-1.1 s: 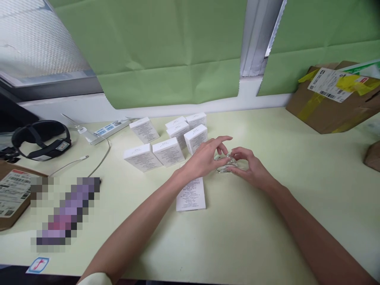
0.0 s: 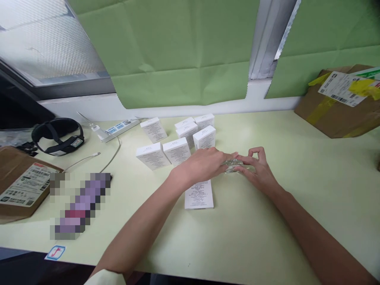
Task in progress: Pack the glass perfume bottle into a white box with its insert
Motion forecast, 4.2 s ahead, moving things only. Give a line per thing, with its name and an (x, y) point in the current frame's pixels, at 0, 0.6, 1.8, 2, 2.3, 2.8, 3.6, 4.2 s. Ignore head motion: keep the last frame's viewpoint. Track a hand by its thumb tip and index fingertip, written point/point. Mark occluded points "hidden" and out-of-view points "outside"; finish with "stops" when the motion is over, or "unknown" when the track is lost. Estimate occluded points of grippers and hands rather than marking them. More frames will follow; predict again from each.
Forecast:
round glass perfume bottle: (236, 165) (239, 163) (230, 166) (231, 165) (230, 165) (234, 162) (259, 144) (264, 132)
silver perfume cap: hidden (223, 161) (232, 153) (233, 153) (233, 154) (238, 154) (275, 133) (290, 113)
white perfume box with insert: (199, 194) (199, 194) (199, 194) (199, 194) (199, 194) (199, 187) (221, 159) (228, 153)
left hand: (227, 166)/(236, 157) (216, 162)/(221, 158) (232, 154)/(235, 152) (234, 157)/(236, 155) (235, 158)/(234, 158) (202, 168)/(201, 167) (226, 155)/(219, 161) (227, 149)/(233, 151)
right hand: (237, 167)/(233, 159) (244, 165)/(241, 154) (235, 170)/(236, 150) (235, 170)/(234, 151) (235, 170)/(232, 153) (241, 165)/(236, 151) (263, 146)/(266, 138) (268, 137)/(271, 123)

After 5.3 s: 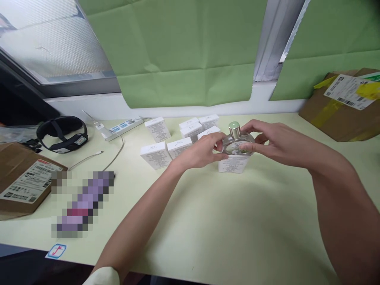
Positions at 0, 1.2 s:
silver perfume cap: (235, 130) (241, 143)
left hand: (228, 157)/(228, 147) (233, 158)/(234, 152)
right hand: (241, 147)/(238, 139) (238, 154)/(236, 147)

